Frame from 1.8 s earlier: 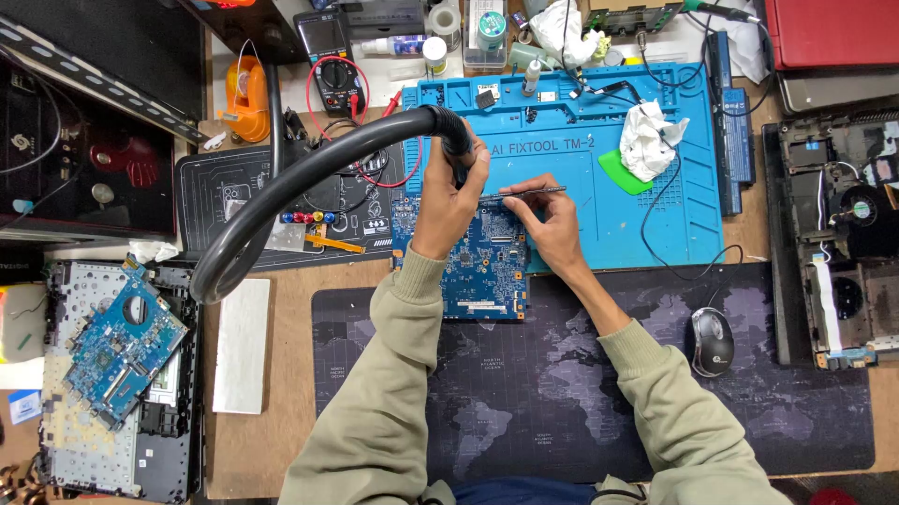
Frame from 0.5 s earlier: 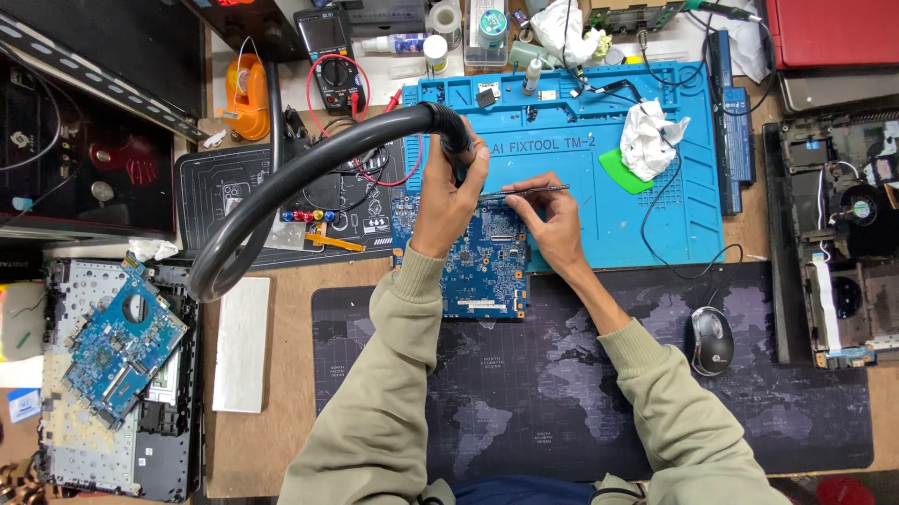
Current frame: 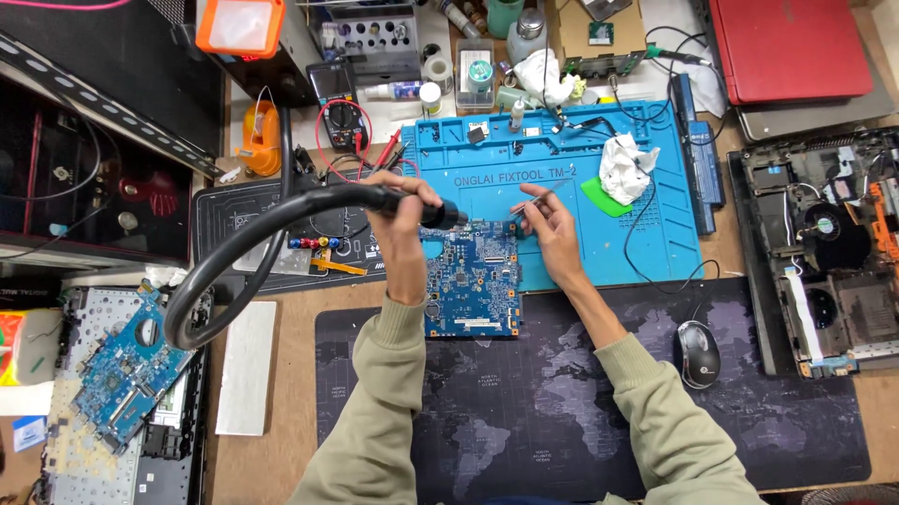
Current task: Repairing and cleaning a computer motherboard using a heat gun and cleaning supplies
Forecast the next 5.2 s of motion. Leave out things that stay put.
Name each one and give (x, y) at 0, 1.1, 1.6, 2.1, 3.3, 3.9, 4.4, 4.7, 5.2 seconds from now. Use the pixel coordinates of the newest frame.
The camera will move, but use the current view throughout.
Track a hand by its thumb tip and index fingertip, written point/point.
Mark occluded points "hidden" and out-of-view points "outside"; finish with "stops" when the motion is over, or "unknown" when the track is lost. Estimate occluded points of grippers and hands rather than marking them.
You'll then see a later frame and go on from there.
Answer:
black hot air gun with hose: (410, 208) (468, 240) (432, 223) (340, 201) (196, 147) (227, 116) (170, 65) (180, 40) (191, 42)
black metal tweezers: (538, 198) (563, 222) stops
left hand: (416, 187)/(406, 180) (474, 263)/(454, 220) (448, 327)/(441, 305) (340, 265)/(308, 243) (215, 220)/(160, 210) (247, 181)/(228, 185) (198, 121)/(211, 139) (203, 80)/(218, 106) (216, 113)/(210, 114)
right hand: (529, 205)/(524, 186) (493, 238)/(455, 234) (435, 239)/(428, 229) (339, 289)/(333, 286) (308, 352)/(298, 345) (359, 333)/(360, 327) (331, 328)/(324, 315) (325, 315)/(314, 295) (322, 335)/(311, 314)

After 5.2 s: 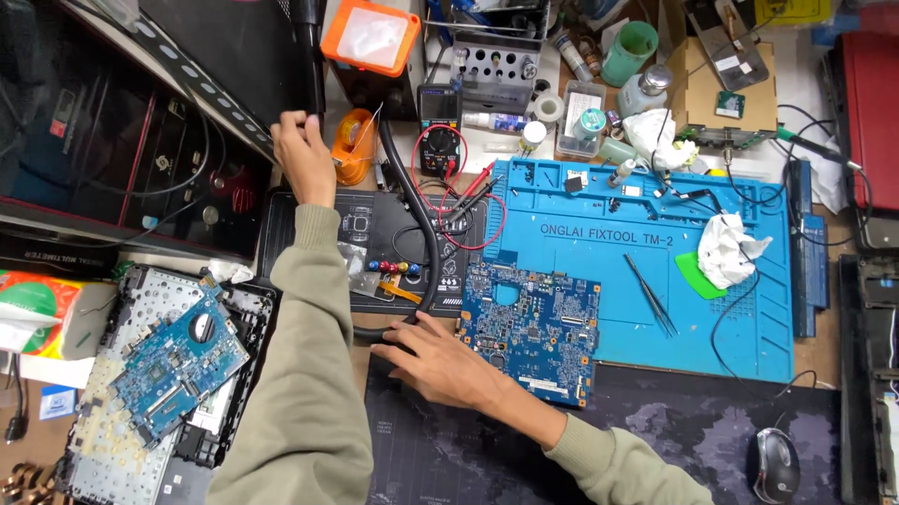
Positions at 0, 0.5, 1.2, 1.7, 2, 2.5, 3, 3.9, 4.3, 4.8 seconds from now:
black metal tweezers: (650, 295) (650, 295) (650, 295) (646, 289) (638, 292) (617, 285) (646, 296) (643, 279) (606, 198) (528, 93)
left hand: (311, 116)/(304, 116) (430, 280)/(430, 255) (450, 286)/(467, 271) (452, 286)/(464, 269) (452, 286)/(463, 269) (454, 286)/(462, 269) (453, 287)/(463, 270) (458, 246)/(475, 233) (460, 250)/(475, 235) (464, 256)/(471, 238)
right hand: (385, 374)/(378, 349) (519, 336)/(507, 323) (647, 306)/(654, 290) (649, 302)/(654, 288) (649, 299)/(634, 289) (630, 296)/(611, 290) (654, 296)/(650, 294) (650, 268)/(650, 262) (604, 201)/(614, 191) (522, 92)/(525, 87)

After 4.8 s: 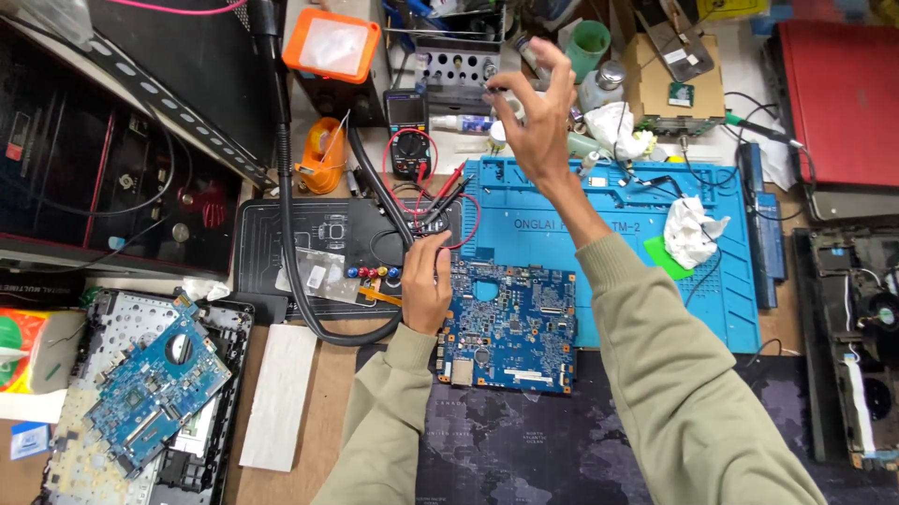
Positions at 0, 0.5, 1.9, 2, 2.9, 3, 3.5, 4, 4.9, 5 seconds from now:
black metal tweezers: (494, 91) (491, 144) (426, 33) stops
precision screwdriver with silver cap: (492, 72) (492, 72) (492, 72) (492, 72) (495, 47) (490, 50) (474, 70) (469, 77) (470, 115) (470, 115)
right hand: (489, 91)/(491, 85) (491, 140)/(495, 135) (477, 84)/(479, 56) (486, 85)/(486, 52) (497, 51)/(490, 42) (492, 54)/(485, 47) (484, 62)/(472, 61) (493, 90)/(481, 67) (511, 82)/(514, 77) (516, 81)/(520, 75)

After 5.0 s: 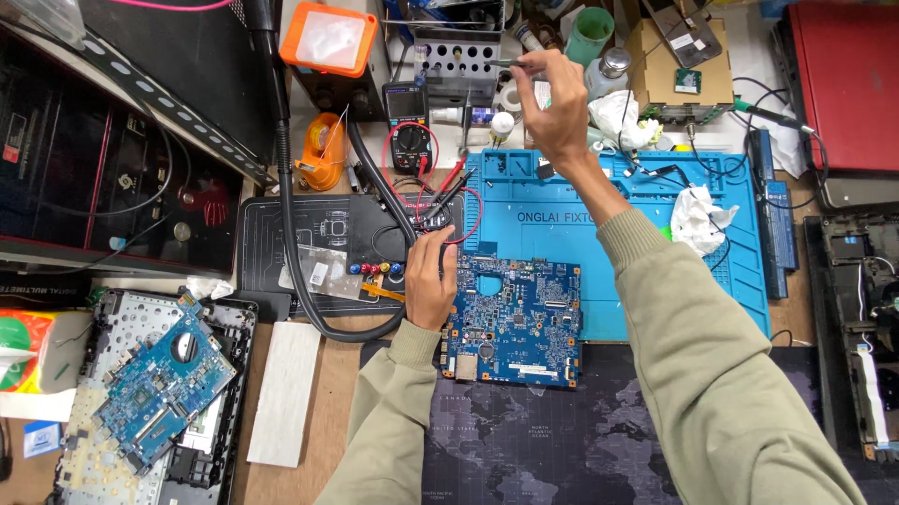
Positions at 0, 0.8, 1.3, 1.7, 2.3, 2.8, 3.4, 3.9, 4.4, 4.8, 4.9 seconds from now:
precision screwdriver with silver cap: (466, 118) (466, 118) (452, 141) (448, 142) (492, 12) (476, 36) (478, 52) (468, 56) stops
right hand: (516, 70)/(520, 64) (493, 72)/(496, 67) (455, 149)/(451, 148) (457, 142)/(454, 137) (490, 25)/(485, 12) (482, 40)/(469, 36) (483, 52)/(469, 49) (475, 50)/(468, 42) (486, 45)/(464, 38) (530, 38)/(514, 30) (542, 64)/(528, 61)

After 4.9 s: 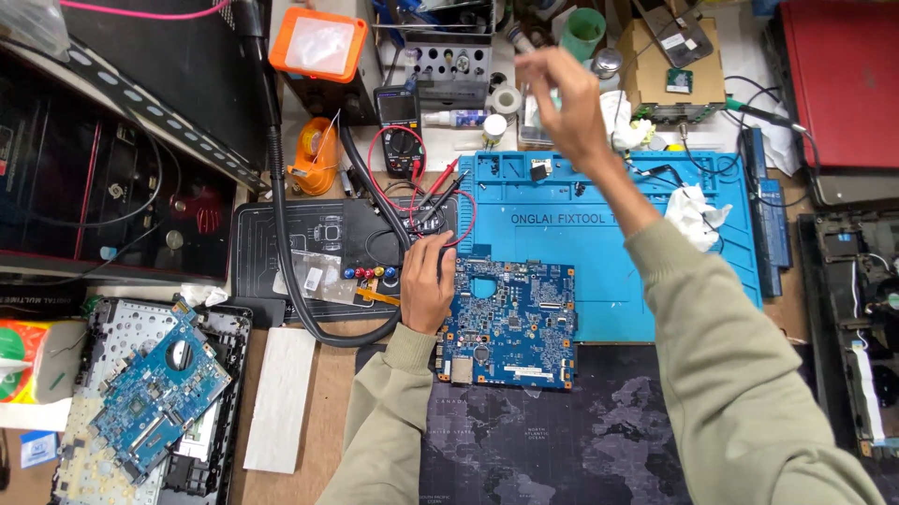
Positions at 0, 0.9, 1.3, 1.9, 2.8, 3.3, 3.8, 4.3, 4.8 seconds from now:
blue laptop motherboard: (506, 323) (506, 323) (511, 325) (535, 321) (539, 326) (546, 327) stops
crumpled white tissue: (695, 216) (695, 216) (695, 216) (695, 216) (695, 216) (695, 216) (684, 221) (609, 254) (626, 253)
left hand: (450, 253)/(451, 236) (450, 286)/(453, 268) (465, 317)/(446, 290) (475, 316)/(475, 294) (463, 311)/(471, 294) (476, 275)/(486, 260) (466, 278)/(473, 260) stops
right hand: (532, 68)/(517, 65) (606, 291)/(599, 278) (593, 327)/(584, 307) (608, 308)/(603, 295) (610, 311)/(601, 296) (639, 293)/(635, 273) (671, 258)/(663, 238) (642, 279)/(648, 265) (647, 278)/(658, 265)

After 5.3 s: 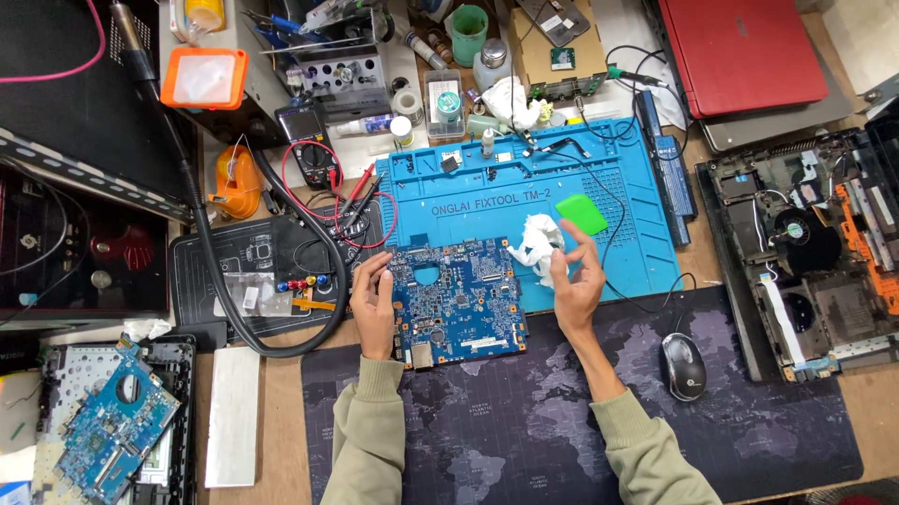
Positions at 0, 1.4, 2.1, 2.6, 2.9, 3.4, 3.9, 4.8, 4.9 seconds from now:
crumpled white tissue: (538, 247) (483, 265) stops
left hand: (387, 271)/(390, 256) (415, 282)/(415, 265) (566, 355)/(576, 340) stops
right hand: (557, 250)/(559, 272) (536, 320)/(543, 292) (657, 369)/(675, 347) (654, 371)/(675, 345) (654, 370)/(675, 346) (652, 370)/(669, 347) stops

